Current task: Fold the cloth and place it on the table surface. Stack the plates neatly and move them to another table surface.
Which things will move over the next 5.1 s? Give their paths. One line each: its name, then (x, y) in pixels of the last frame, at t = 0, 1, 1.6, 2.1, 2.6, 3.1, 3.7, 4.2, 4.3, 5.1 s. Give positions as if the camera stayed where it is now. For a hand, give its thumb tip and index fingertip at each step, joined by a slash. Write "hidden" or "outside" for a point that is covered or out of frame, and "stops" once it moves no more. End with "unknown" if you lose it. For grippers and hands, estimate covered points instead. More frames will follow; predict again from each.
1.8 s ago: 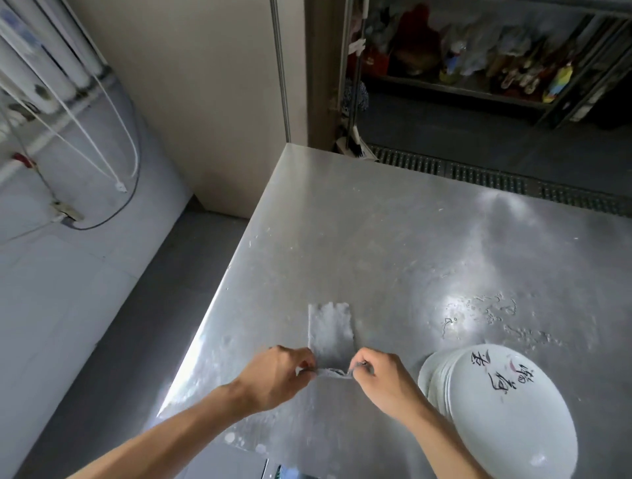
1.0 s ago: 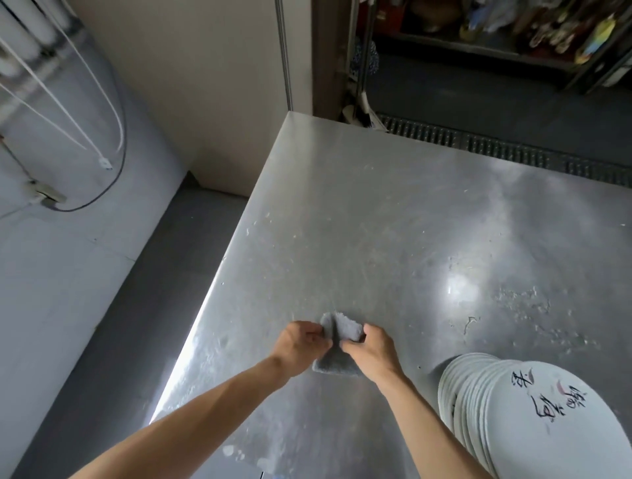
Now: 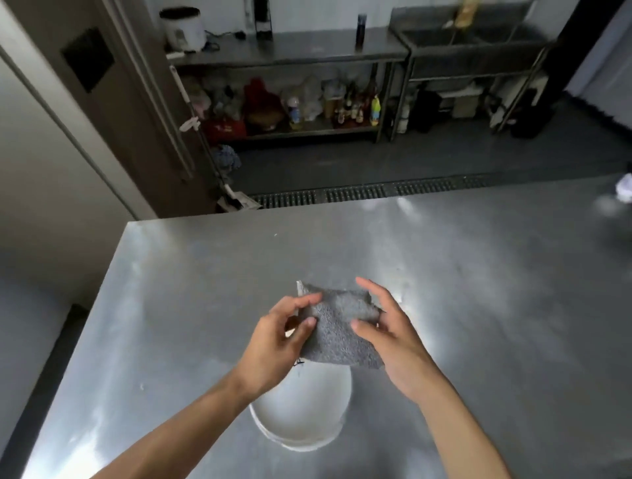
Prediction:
gray cloth: (339, 327) (504, 330) stops
stack of white calligraphy plates: (301, 400) (301, 400) (313, 380) stops
left hand: (312, 317)/(322, 297) (408, 329)/(409, 312) (290, 345)/(281, 327) (273, 366)/(274, 361) (275, 359)/(278, 370) (275, 358)/(277, 372) (274, 352)/(275, 366) (286, 371)/(282, 374) (287, 371)/(280, 374) (280, 390)/(287, 374)
right hand: (351, 323)/(356, 281) (527, 334)/(523, 319) (333, 324)/(341, 335) (334, 331)/(328, 350) (332, 337)/(330, 368) (329, 336)/(332, 370) (328, 335)/(337, 372) (323, 357)/(335, 367) (322, 359)/(334, 365) (324, 352)/(334, 349)

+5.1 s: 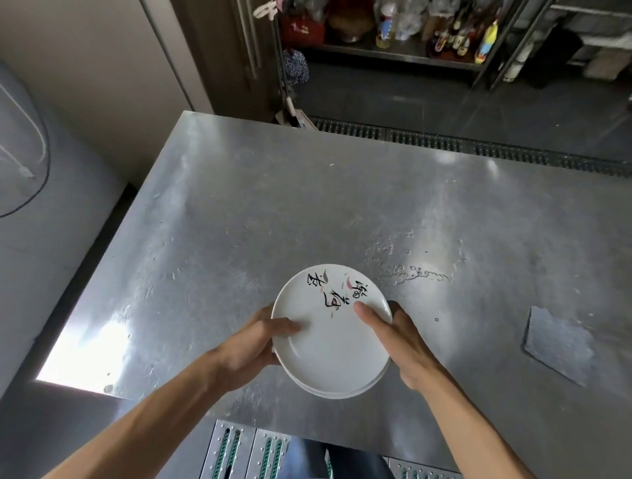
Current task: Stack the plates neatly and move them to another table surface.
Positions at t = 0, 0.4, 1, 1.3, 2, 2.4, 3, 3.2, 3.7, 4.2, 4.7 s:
stack of white calligraphy plates: (332, 330) (331, 350) outside outside (380, 465) (386, 403) (400, 380) (401, 375) (400, 370) (399, 370) (402, 395)
left hand: (299, 329)/(309, 314) (300, 350)/(301, 323) outside/(335, 466) outside (363, 446)/(358, 418) (372, 384)/(373, 372) (381, 358)/(389, 356) (377, 353)/(387, 349) (386, 354)/(387, 347) (386, 365)/(377, 346) (364, 386)/(364, 375)
right hand: (355, 307)/(363, 305) (368, 334)/(392, 280) outside outside (399, 456)/(404, 430) (403, 396)/(406, 385) (417, 376)/(423, 364) (418, 370)/(422, 359) (416, 365)/(418, 355) (414, 367)/(425, 356) (379, 394)/(378, 381)

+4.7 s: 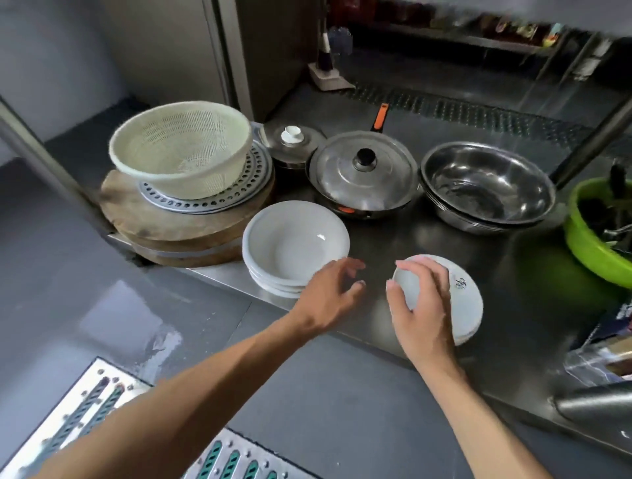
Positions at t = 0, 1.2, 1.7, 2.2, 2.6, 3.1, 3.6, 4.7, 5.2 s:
stack of white calligraphy plates: hidden outside outside outside hidden hidden (449, 351) (460, 287) (456, 287)
left hand: (360, 283)/(363, 268) outside outside unknown
right hand: (392, 282)/(393, 267) outside outside unknown

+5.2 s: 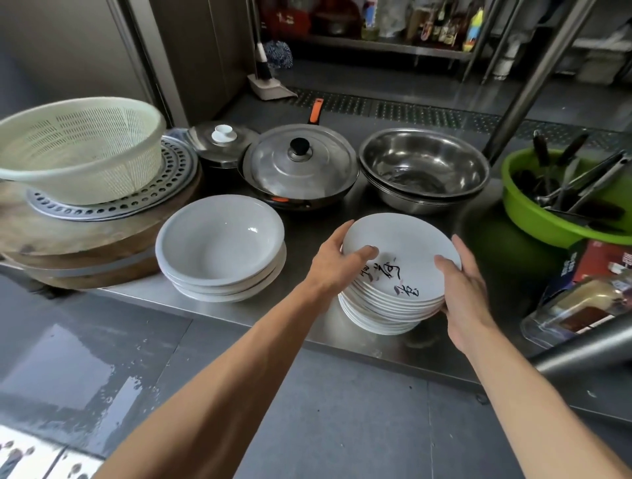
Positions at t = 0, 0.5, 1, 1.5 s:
left hand: (377, 249)/(358, 222) (358, 240)/(362, 219) (359, 250)/(353, 225) (360, 249)/(344, 222)
right hand: (434, 257)/(449, 232) (442, 252)/(443, 239) (435, 251)/(438, 240) (420, 257)/(437, 238)

